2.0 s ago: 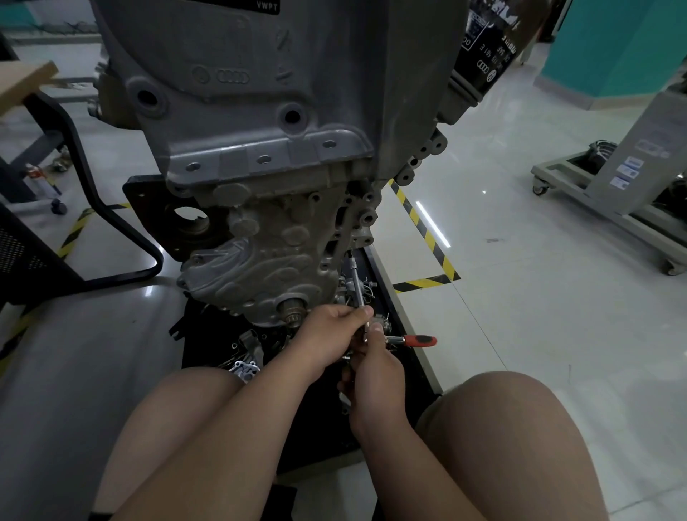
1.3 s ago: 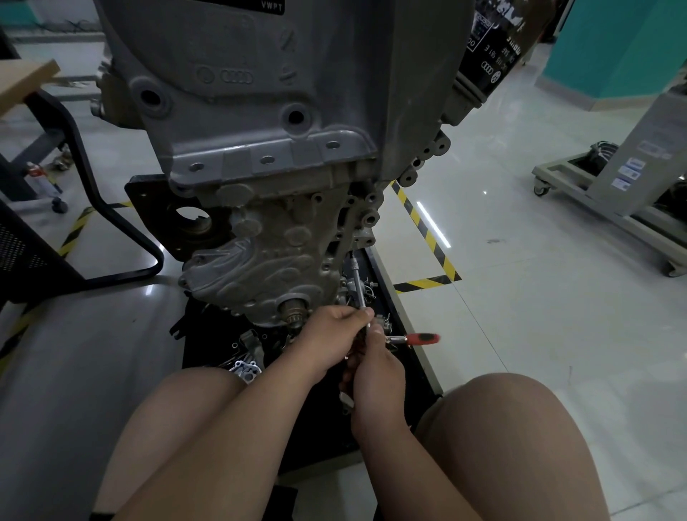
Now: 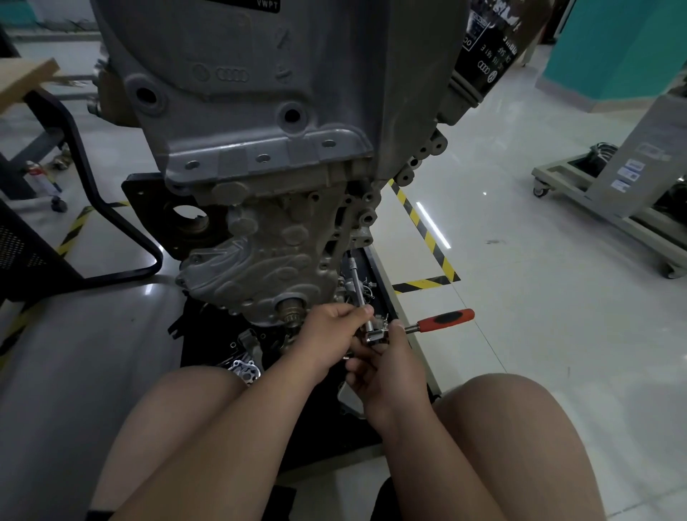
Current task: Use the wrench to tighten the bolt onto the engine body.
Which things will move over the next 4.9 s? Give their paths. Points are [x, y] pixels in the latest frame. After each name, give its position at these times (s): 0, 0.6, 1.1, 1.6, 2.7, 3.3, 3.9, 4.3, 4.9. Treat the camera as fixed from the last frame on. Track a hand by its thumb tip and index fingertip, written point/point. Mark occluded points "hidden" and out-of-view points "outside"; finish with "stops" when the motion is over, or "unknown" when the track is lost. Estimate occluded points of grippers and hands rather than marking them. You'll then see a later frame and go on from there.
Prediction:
ratchet wrench with red handle: [381, 334] [370, 337] [386, 336] [376, 332] [376, 334] [382, 325] [380, 330] [397, 327] [414, 348]
small metal bolt: hidden hidden hidden hidden hidden hidden hidden [329, 330] [330, 290]
left hand: [371, 304]/[375, 322] [368, 304]/[373, 325] [370, 303]/[372, 326] [369, 302]/[374, 325] [373, 301]/[370, 323] [367, 302]/[366, 323] [369, 298]/[368, 322] [330, 327]/[347, 309] [328, 285]/[335, 295]
right hand: [388, 318]/[355, 335] [378, 328]/[350, 339] [373, 321]/[347, 341] [355, 327]/[358, 340] [386, 317]/[351, 327] [365, 316]/[352, 348] [393, 310]/[359, 336] [380, 315]/[360, 337] [413, 326]/[400, 355]

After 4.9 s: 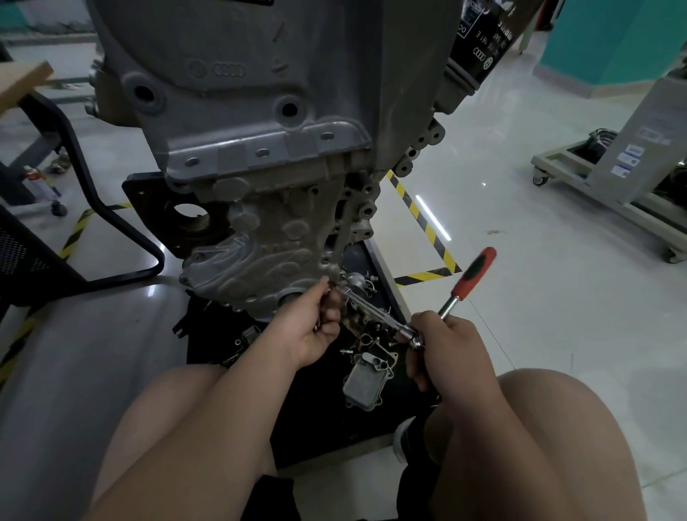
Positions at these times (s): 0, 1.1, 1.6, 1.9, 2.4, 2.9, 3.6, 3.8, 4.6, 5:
ratchet wrench with red handle: [416, 338] [415, 335] [421, 329] [407, 335] [413, 338] [416, 328] [426, 309] [423, 302] [428, 294] [415, 292]
small metal bolt: [332, 284] [325, 284] [330, 291] [322, 280] [362, 252] [353, 244] [361, 226] stops
left hand: [330, 279]/[337, 288] [322, 272]/[333, 279] [325, 280]/[336, 281] [315, 268]/[326, 269] [356, 238]/[365, 246] [347, 236]/[355, 245] [355, 220]/[365, 231] [356, 222]/[362, 235] [360, 219]/[364, 235] [360, 220]/[359, 240]
right hand: [416, 317]/[404, 345] [416, 314]/[410, 346] [425, 305]/[402, 319] [407, 314]/[385, 323] [412, 325]/[398, 323] [419, 307]/[407, 301] [393, 299]/[392, 281] [389, 294]/[391, 273] [396, 286]/[390, 269] [386, 282]/[387, 269]

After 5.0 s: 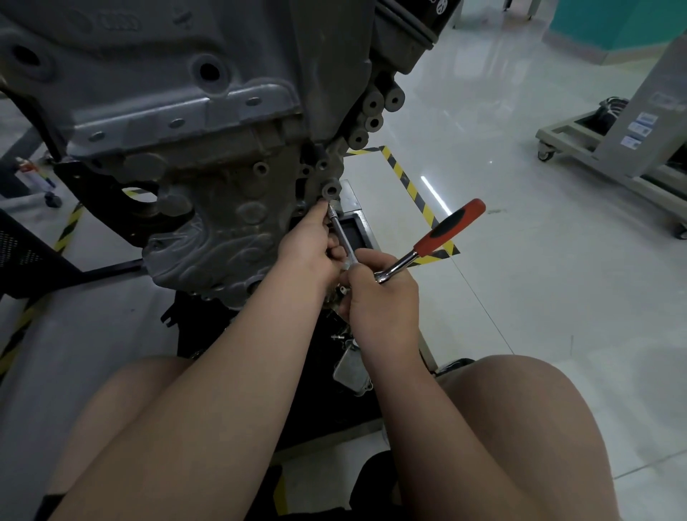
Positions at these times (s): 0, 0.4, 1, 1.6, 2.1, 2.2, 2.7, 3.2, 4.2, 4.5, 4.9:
ratchet wrench with red handle: [382, 276] [376, 277] [353, 289] [367, 282] [352, 287] [356, 287] [355, 286] [358, 286] [353, 287] [370, 287] [357, 285]
left hand: [330, 200]/[326, 222] [329, 224]/[341, 232] [342, 240]/[356, 263] [348, 241]/[364, 260] [340, 246]/[361, 264] [343, 248]/[362, 266] [344, 252]/[356, 274] [343, 255]/[361, 267] [346, 259]/[350, 284] [347, 259]/[358, 280] [345, 262]/[354, 280]
right hand: [352, 266]/[351, 253] [344, 269]/[345, 252] [358, 259]/[331, 266] [346, 274]/[360, 271] [352, 268]/[329, 275] [352, 268]/[336, 272] [352, 266]/[333, 282] [333, 276]/[340, 273] [356, 267]/[328, 294] [353, 266]/[345, 275] [332, 277]/[353, 251]

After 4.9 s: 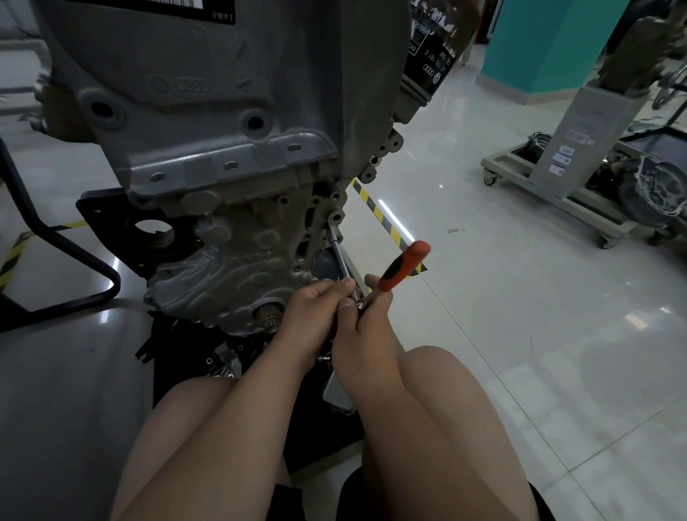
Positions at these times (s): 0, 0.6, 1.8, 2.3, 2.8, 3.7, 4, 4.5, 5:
ratchet wrench with red handle: [365, 301] [365, 299] [374, 300] [355, 302] [360, 305] [379, 302] [365, 303] [362, 305] [370, 297]
left hand: [351, 280]/[361, 296] [353, 276]/[368, 290] [353, 274]/[360, 302] [350, 275]/[361, 294] [353, 275]/[357, 297] [356, 273]/[367, 293] [356, 278]/[372, 292] [359, 278]/[363, 301] [365, 274]/[371, 289]
right hand: [344, 295]/[359, 271] [364, 285]/[351, 287] [360, 285]/[337, 291] [359, 286]/[327, 297] [364, 288]/[343, 316] [367, 289]/[351, 318] [375, 291]/[346, 321] [368, 287]/[341, 317] [346, 298]/[354, 305]

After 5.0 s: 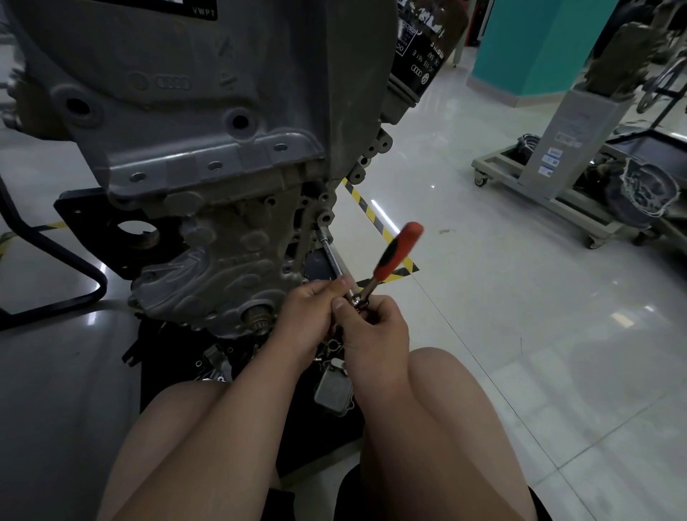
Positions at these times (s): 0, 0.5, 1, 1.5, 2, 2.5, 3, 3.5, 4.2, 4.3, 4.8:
left hand: [355, 276]/[361, 291] [348, 279]/[364, 292] [347, 282]/[363, 293] [346, 281]/[353, 296] [349, 282]/[366, 293] [347, 282]/[358, 298] [348, 276]/[350, 303] [346, 276]/[351, 306] [348, 273]/[360, 290] [350, 272]/[361, 292] [347, 277]/[357, 299]
right hand: [336, 300]/[344, 307] [372, 287]/[335, 319] [364, 289]/[334, 327] [342, 296]/[343, 320] [366, 290]/[335, 322] [358, 289]/[328, 312] [353, 289]/[333, 330] [350, 284]/[322, 305] [336, 291]/[343, 315] [346, 285]/[341, 316] [368, 277]/[340, 318]

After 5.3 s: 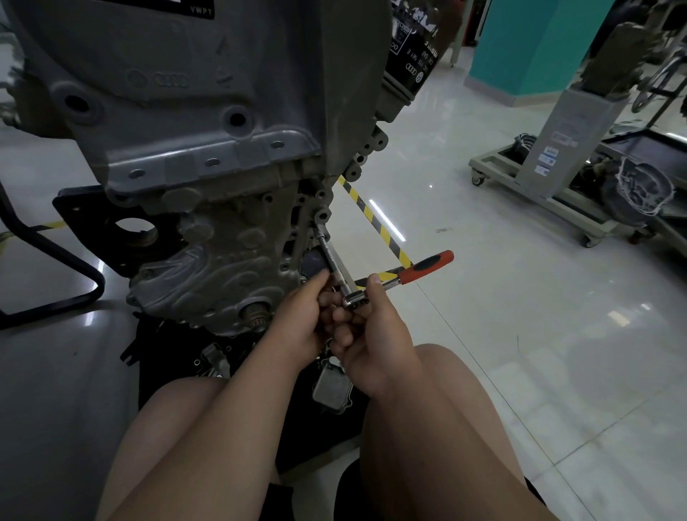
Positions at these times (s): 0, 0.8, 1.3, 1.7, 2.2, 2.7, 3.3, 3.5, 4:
ratchet wrench with red handle: [356, 298] [382, 314] [367, 327] [367, 332] [363, 332] [362, 332] [368, 328] stops
small metal bolt: hidden [312, 309] [278, 316] [283, 318] [294, 312] [289, 335] [299, 327] [297, 311] [295, 310]
left hand: [331, 272]/[341, 292] [310, 298]/[326, 286] [273, 299]/[298, 305] [281, 304]/[293, 298] [291, 302]/[295, 311] [289, 321]/[306, 316] [299, 312]/[304, 306] [296, 302]/[304, 312] [298, 300]/[313, 303]
right hand: [366, 273]/[328, 298] [381, 302]/[361, 317] [365, 312]/[352, 334] [364, 315]/[355, 337] [363, 314]/[352, 338] [363, 313]/[354, 335] [367, 310]/[355, 338] [367, 310]/[356, 337] [370, 312]/[358, 333]

